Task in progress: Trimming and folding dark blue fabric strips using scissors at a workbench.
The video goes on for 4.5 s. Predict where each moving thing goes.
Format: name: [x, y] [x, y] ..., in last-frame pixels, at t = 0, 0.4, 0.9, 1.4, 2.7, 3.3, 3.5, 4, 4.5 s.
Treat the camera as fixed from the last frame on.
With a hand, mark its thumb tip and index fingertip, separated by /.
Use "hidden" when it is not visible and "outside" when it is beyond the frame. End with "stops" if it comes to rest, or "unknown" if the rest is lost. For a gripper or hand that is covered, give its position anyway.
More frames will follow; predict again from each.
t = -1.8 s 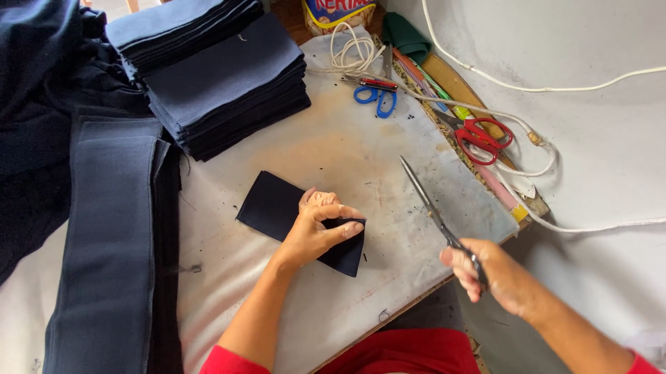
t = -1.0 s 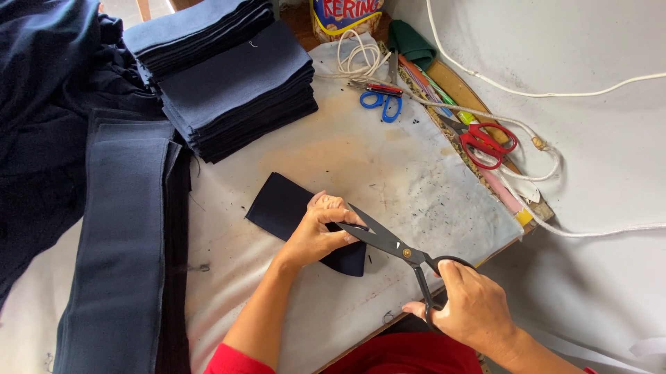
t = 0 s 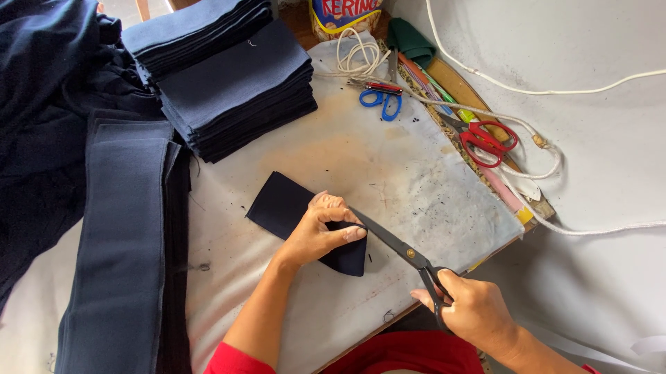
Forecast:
large black tailor's scissors: [412, 255] [444, 183] [438, 180] stops
folded dark blue fabric piece: [303, 220] [302, 218] [339, 219] [244, 76] [232, 82] stops
long dark blue fabric strip: [120, 251] [120, 251] [120, 251] [120, 251] [83, 320] [81, 321] [210, 308] [309, 303] [334, 246]
left hand: [363, 234]/[361, 232] [362, 230]/[361, 225] [339, 227]/[332, 208] [174, 91]/[156, 81] [171, 170]/[156, 177] [135, 175]/[131, 175] [240, 233]/[245, 229] [258, 336]/[260, 316] [249, 138]/[256, 141]
right hand: [416, 297]/[447, 297] [467, 228]/[476, 215] [366, 201]/[365, 203] [305, 30]/[307, 31] [429, 206]/[428, 197] [427, 209]/[423, 200] [375, 252]/[374, 211] [400, 274]/[392, 278] [406, 292]/[383, 281]

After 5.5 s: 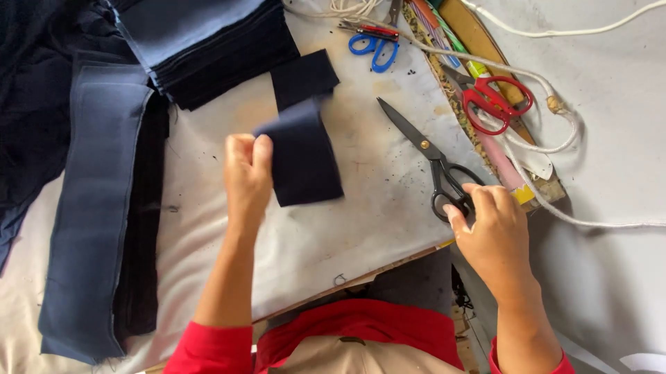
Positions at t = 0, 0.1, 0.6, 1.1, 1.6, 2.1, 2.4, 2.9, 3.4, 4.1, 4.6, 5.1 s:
large black tailor's scissors: [431, 152] [430, 154] [415, 226] [358, 294] [348, 281] [360, 282] [396, 196] [347, 273] [342, 268] [351, 269] [356, 271] [351, 266]
long dark blue fabric strip: [302, 145] [299, 138] [311, 148] [299, 150] [292, 158] [291, 152] [296, 151] [288, 150] [291, 152] [290, 154] [291, 155] [302, 159]
left hand: [271, 144]/[264, 150] [281, 149]/[255, 136] [318, 210]/[325, 187] [301, 218]/[308, 190] [298, 227]/[304, 200] [293, 224]/[295, 193] [299, 227]/[297, 185] [291, 219]/[288, 174] [297, 225]/[293, 180] [298, 229]/[295, 184] [297, 228]/[295, 184] [303, 237]/[299, 188]
right hand: [449, 210]/[466, 192] [451, 209]/[466, 191] [445, 264]/[428, 261] [374, 353]/[359, 335] [356, 329]/[353, 317] [373, 331]/[363, 320] [392, 249]/[406, 253] [358, 331]/[357, 315] [349, 324]/[349, 307] [356, 320]/[362, 320] [356, 315]/[363, 329] [351, 317]/[353, 318]

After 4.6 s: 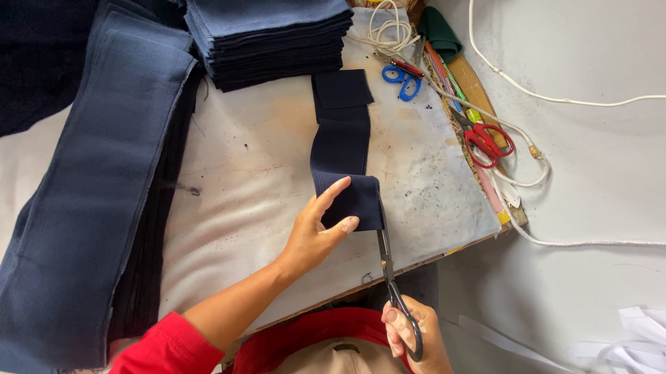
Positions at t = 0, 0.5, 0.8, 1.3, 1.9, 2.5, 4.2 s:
large black tailor's scissors: [387, 268] [384, 262] [383, 265] [382, 269] [386, 259] [383, 264] [378, 247]
long dark blue fabric strip: [342, 153] [364, 159] [371, 161] [369, 160] [369, 171] [369, 172] [363, 176]
left hand: [355, 220]/[349, 180] [359, 229]/[353, 183] [360, 230]/[352, 184] [357, 222]/[351, 184] [361, 235]/[357, 184] [361, 236]/[358, 186] [357, 295]/[365, 311]
right hand: [385, 310]/[387, 325] [390, 309]/[376, 315] [381, 307]/[379, 319] [378, 309]/[386, 330] [389, 304]/[377, 314] [381, 299]/[377, 321] [377, 277]/[372, 296]

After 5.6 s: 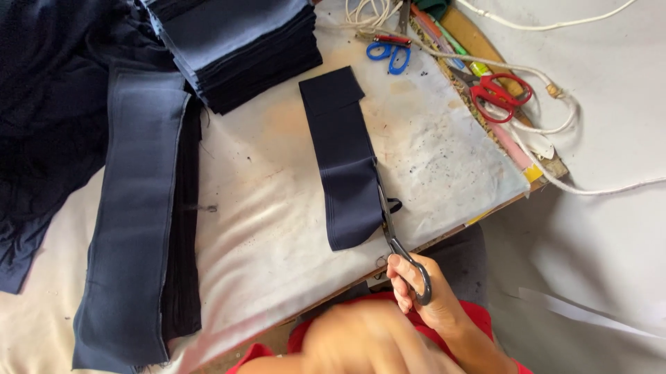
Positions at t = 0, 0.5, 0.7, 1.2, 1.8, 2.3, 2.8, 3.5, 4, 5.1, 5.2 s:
large black tailor's scissors: [388, 229] [390, 230] [393, 233] [396, 242] [395, 243] [395, 244] [394, 251] [391, 239] [391, 237] [396, 247] [396, 247]
long dark blue fabric strip: [346, 161] [345, 160] [346, 160] [352, 183] [354, 187] [354, 187] [353, 188] [353, 193] [353, 194] [358, 206] [358, 206]
left hand: [370, 343]/[387, 337] [318, 156]/[311, 182] [350, 175]/[333, 152] [363, 219]/[360, 181] [364, 220]/[356, 178] [363, 221]/[356, 179] [357, 211]/[354, 180] [361, 219]/[348, 170] [353, 205]/[348, 175] [360, 226]/[352, 173] [360, 224]/[351, 174]
right hand: [393, 258]/[392, 280] [396, 263]/[395, 284] [395, 267]/[396, 287] [403, 287]/[392, 294] [401, 287]/[391, 294] [394, 284]/[397, 302] [392, 287]/[398, 308] [394, 269]/[388, 283] [391, 274]/[392, 295] stops

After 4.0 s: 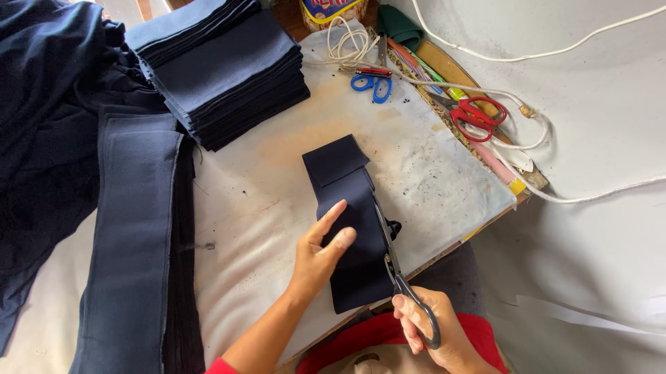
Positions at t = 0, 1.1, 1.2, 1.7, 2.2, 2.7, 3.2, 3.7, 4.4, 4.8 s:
left hand: [352, 232]/[344, 202] [362, 252]/[349, 200] [361, 250]/[347, 201] [347, 199]/[337, 191] [331, 184]/[298, 178] [345, 207]/[314, 167] [358, 228]/[344, 189] [355, 231]/[340, 187] [357, 234]/[343, 189] [357, 235]/[345, 191]
right hand: [395, 298]/[398, 318] [395, 295]/[398, 316] [396, 296]/[399, 317] [402, 296]/[407, 321] [405, 296]/[411, 321] [409, 311]/[415, 327] [398, 299]/[390, 301] [398, 301]/[401, 304] [407, 295]/[390, 304] [402, 297]/[391, 308]

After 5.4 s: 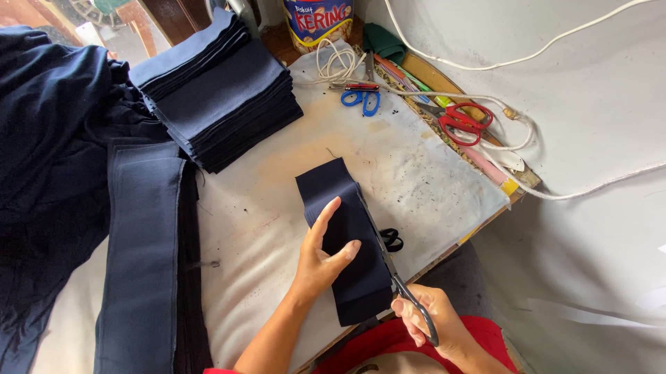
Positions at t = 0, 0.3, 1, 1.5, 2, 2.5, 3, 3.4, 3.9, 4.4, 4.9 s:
large black tailor's scissors: [391, 269] [390, 270] [388, 256] [387, 253] [387, 252] [376, 238] [358, 206] [362, 205] [367, 205] [372, 212] [374, 233]
long dark blue fabric strip: [348, 237] [351, 240] [358, 238] [357, 235] [356, 236] [335, 243] [335, 208] [335, 209] [339, 213] [341, 219] [339, 229]
left hand: [355, 243]/[340, 201] [348, 234]/[339, 204] [356, 244]/[337, 198] [353, 244]/[335, 197] [355, 246]/[334, 197] [322, 207]/[312, 182] [310, 190]/[296, 147] [324, 193]/[310, 156] [331, 198]/[317, 158] [325, 186]/[323, 169] [328, 212]/[311, 175]
right hand: [394, 301]/[404, 319] [394, 302]/[402, 320] [390, 289]/[395, 309] [396, 284]/[385, 296] [389, 281]/[390, 299] [381, 271]/[383, 287] [365, 242]/[370, 256] [374, 241]/[368, 252] [377, 236]/[372, 254] [378, 249]/[384, 266] [390, 264]/[384, 282]

